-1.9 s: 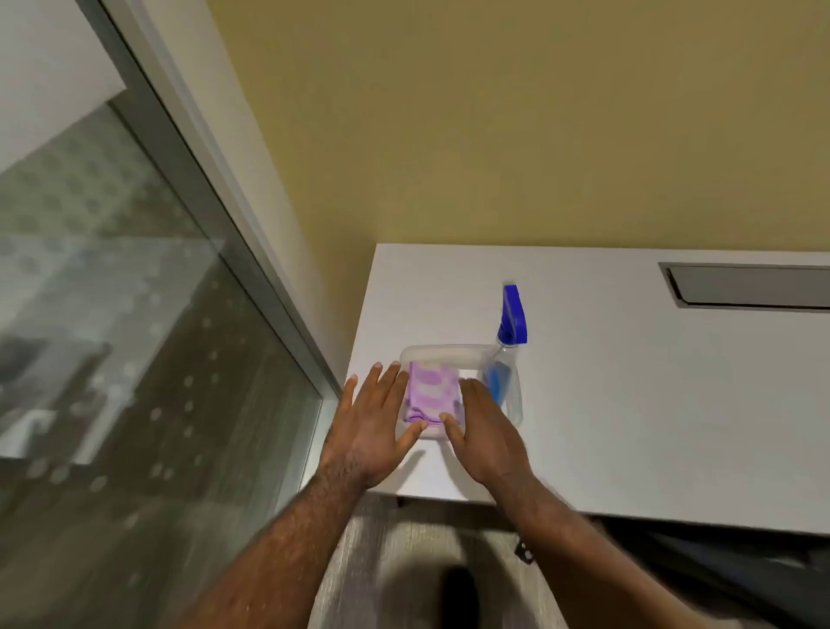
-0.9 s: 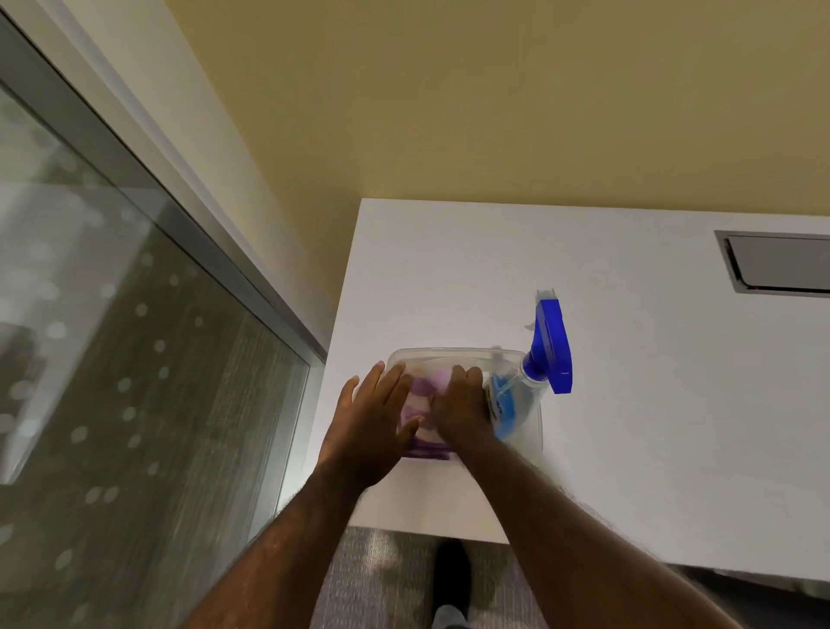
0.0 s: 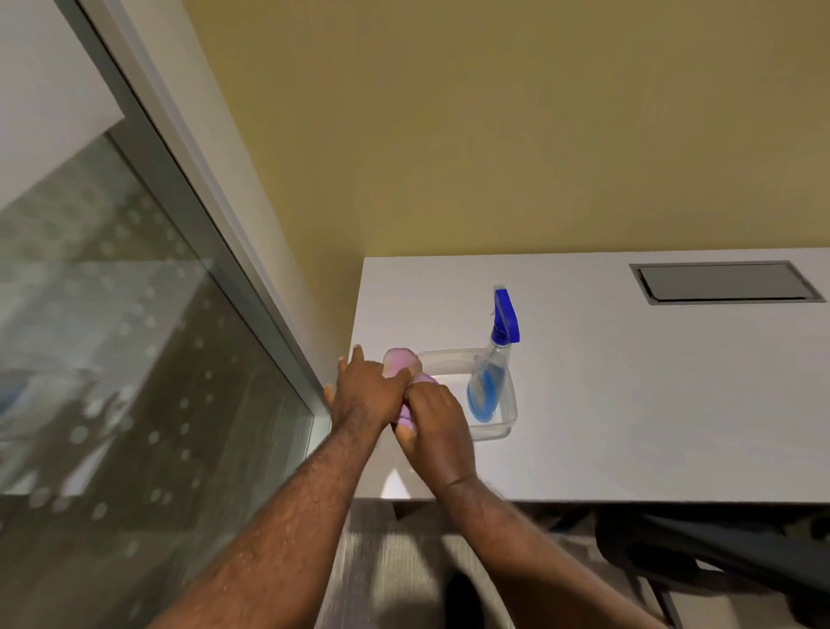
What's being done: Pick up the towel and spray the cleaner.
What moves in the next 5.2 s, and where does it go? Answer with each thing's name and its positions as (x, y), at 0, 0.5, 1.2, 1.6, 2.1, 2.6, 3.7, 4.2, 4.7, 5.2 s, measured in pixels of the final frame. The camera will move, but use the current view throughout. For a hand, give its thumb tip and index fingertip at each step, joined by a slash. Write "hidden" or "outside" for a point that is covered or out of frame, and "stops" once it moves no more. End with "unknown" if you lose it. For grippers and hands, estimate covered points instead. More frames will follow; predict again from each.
purple and white towel: (406, 376) (402, 350) (402, 323) (397, 296) (399, 300) (393, 300) (382, 284) (382, 283) (388, 287) (370, 322)
spray bottle with blue trigger head: (494, 361) (494, 361) (494, 355) (508, 344) (454, 437) (450, 443) (449, 433) (449, 431) (461, 416) (492, 354)
left hand: (408, 364)/(392, 376) (389, 337)/(395, 342) (391, 314)/(395, 311) (383, 284)/(386, 280) (375, 294)/(382, 287) (368, 291)/(375, 282) (353, 274)/(362, 262) (352, 273)/(360, 261) (359, 278)/(366, 269) (346, 312)/(354, 305)
right hand: (396, 418)/(399, 403) (491, 338)/(537, 321) (484, 312)/(491, 305) (485, 295)/(488, 285) (411, 346)/(421, 366) (406, 348)/(420, 367) (409, 345)/(424, 371) (416, 342)/(427, 365) (428, 339)/(444, 366) (487, 283)/(488, 293)

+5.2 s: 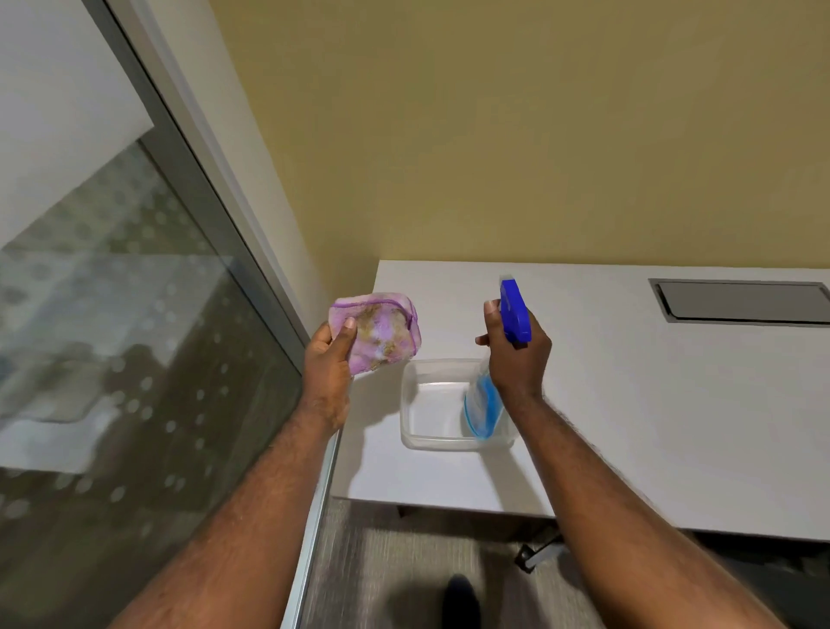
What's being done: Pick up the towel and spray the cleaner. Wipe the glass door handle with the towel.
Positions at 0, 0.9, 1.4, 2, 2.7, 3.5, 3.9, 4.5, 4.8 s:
purple and white towel: (376, 332) (378, 346) (369, 395) outside hidden hidden hidden hidden hidden
left hand: (353, 321)/(362, 315) (354, 338)/(362, 331) (337, 394)/(346, 383) outside unknown
right hand: (493, 301)/(493, 311) (484, 324)/(498, 320) (480, 366)/(490, 350) outside unknown

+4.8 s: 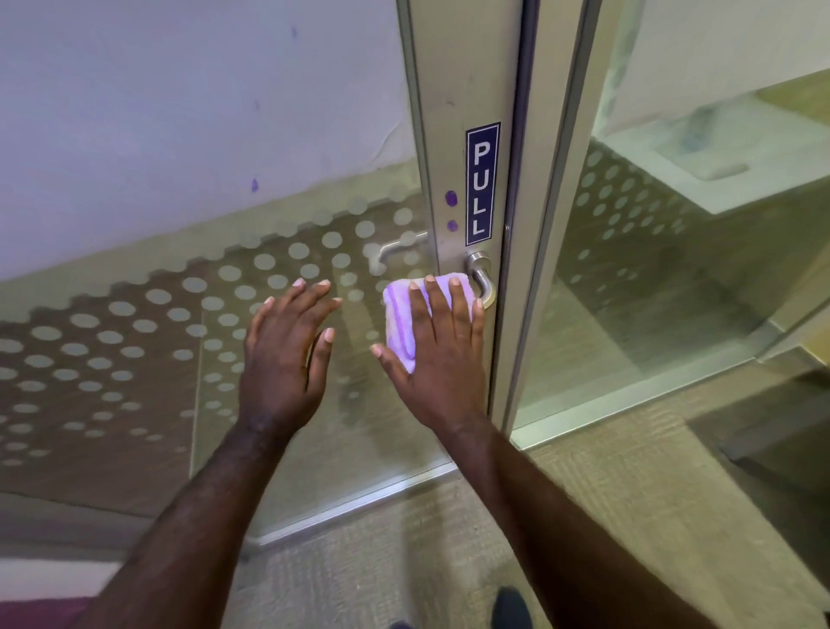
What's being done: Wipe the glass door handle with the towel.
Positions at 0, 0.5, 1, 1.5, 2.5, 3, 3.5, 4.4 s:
purple and white towel: (424, 318) (411, 316) (447, 318) (419, 318) (481, 302) (452, 325) (390, 347) (435, 265)
left hand: (324, 328)/(332, 301) (308, 334)/(321, 305) (340, 355)/(346, 315) (338, 356)/(338, 308) (337, 356)/(336, 309) (339, 357)/(337, 311) (321, 371)/(333, 316) (434, 286)/(439, 268)
right hand: (377, 341)/(418, 284) (382, 349)/(403, 293) (422, 336)/(446, 282) (387, 343)/(414, 287) (472, 291)/(501, 287) (458, 308)/(435, 310) (389, 338)/(394, 320) (446, 306)/(463, 255)

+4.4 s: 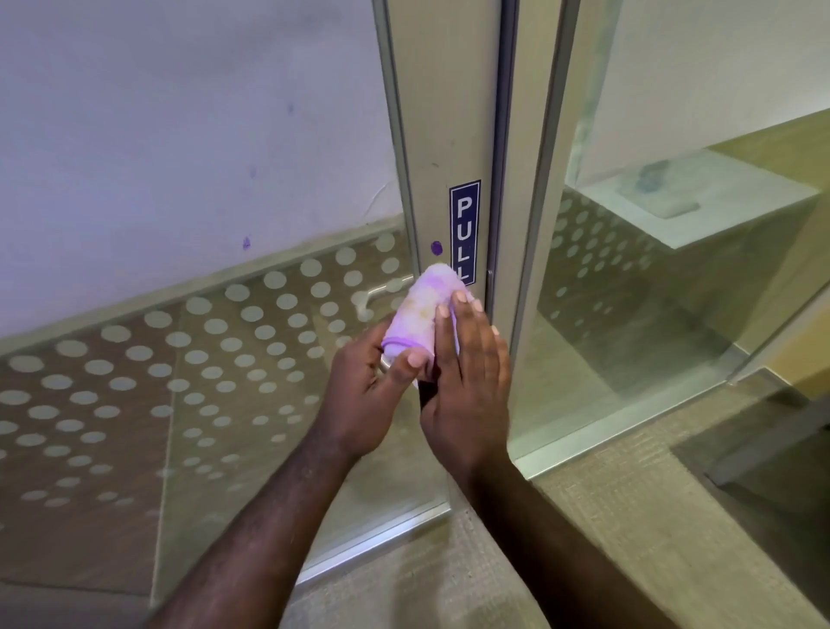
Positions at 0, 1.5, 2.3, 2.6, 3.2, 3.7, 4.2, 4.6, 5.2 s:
purple and white towel: (425, 315) (452, 292) (433, 263) (432, 271) (435, 259) (441, 291) (436, 305) (416, 273) (412, 303)
left hand: (427, 338)/(430, 318) (437, 288)/(436, 259) (358, 352)/(364, 302) (357, 354)/(365, 304) (352, 357)/(362, 305) (354, 357)/(361, 306) (355, 358)/(361, 305) (352, 358)/(359, 306) (353, 369)/(353, 307)
right hand: (437, 353)/(451, 304) (442, 319)/(462, 279) (421, 291)/(443, 251) (433, 306)/(443, 273) (432, 284)/(452, 244) (440, 321)/(445, 279) (429, 328)/(442, 290) (426, 271)/(446, 245) (438, 291)/(459, 289)

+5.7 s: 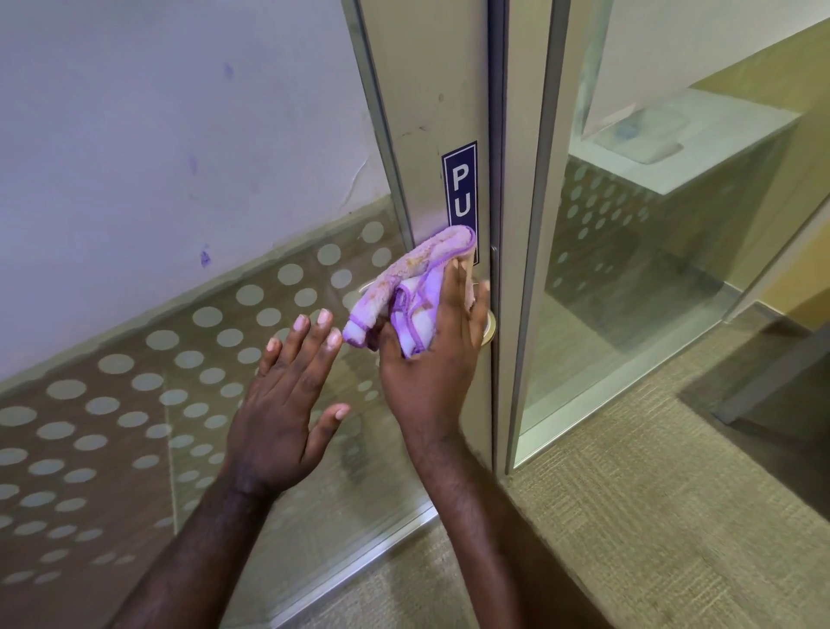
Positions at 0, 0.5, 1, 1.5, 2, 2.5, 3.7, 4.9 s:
purple and white towel: (412, 288) (415, 289) (417, 268) (430, 244) (428, 297) (420, 274) (410, 285) (419, 291)
left hand: (344, 390)/(331, 321) (347, 391)/(334, 319) (337, 395)/(331, 323) (339, 394)/(331, 324) (339, 396)/(330, 325) (330, 401)/(323, 329) (323, 407)/(318, 337) (333, 373)/(341, 308)
right hand: (386, 320)/(452, 266) (428, 302)/(457, 278) (363, 280)/(446, 253) (407, 285)/(446, 237) (412, 317)/(443, 284) (387, 297)/(454, 250) (399, 261)/(459, 259) (401, 326)/(429, 261)

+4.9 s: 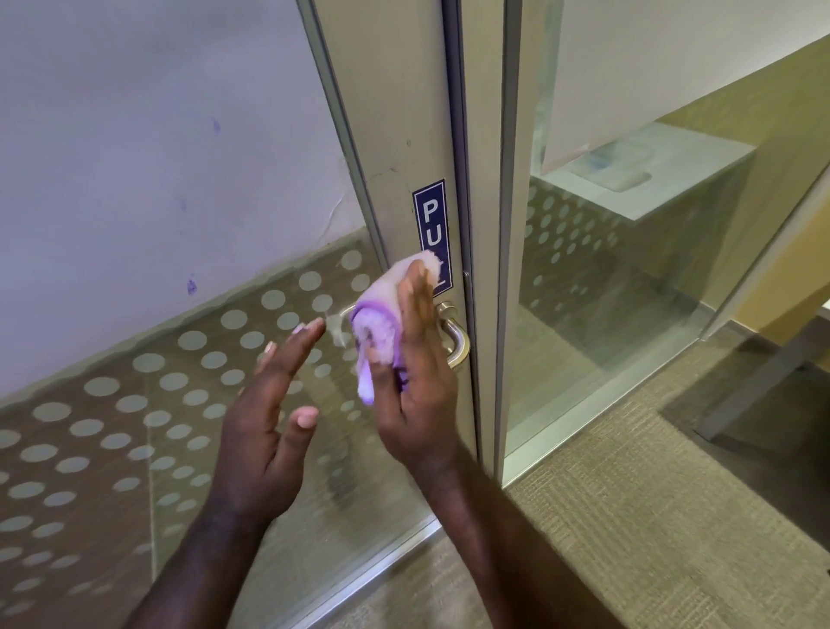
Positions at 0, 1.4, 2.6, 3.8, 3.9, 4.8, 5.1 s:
purple and white towel: (392, 315) (432, 369) (417, 285) (378, 347) (349, 372) (423, 534) outside
left hand: (309, 392)/(319, 331) (402, 345)/(399, 335) (372, 334)/(361, 299) (311, 409)/(302, 375) (316, 406)/(307, 359) (391, 543)/(391, 505) outside
right hand: (376, 347)/(400, 287) (435, 377)/(422, 313) (409, 299)/(421, 266) (345, 385)/(369, 332) (328, 418)/(350, 347) (437, 528)/(412, 506) outside/(478, 589)

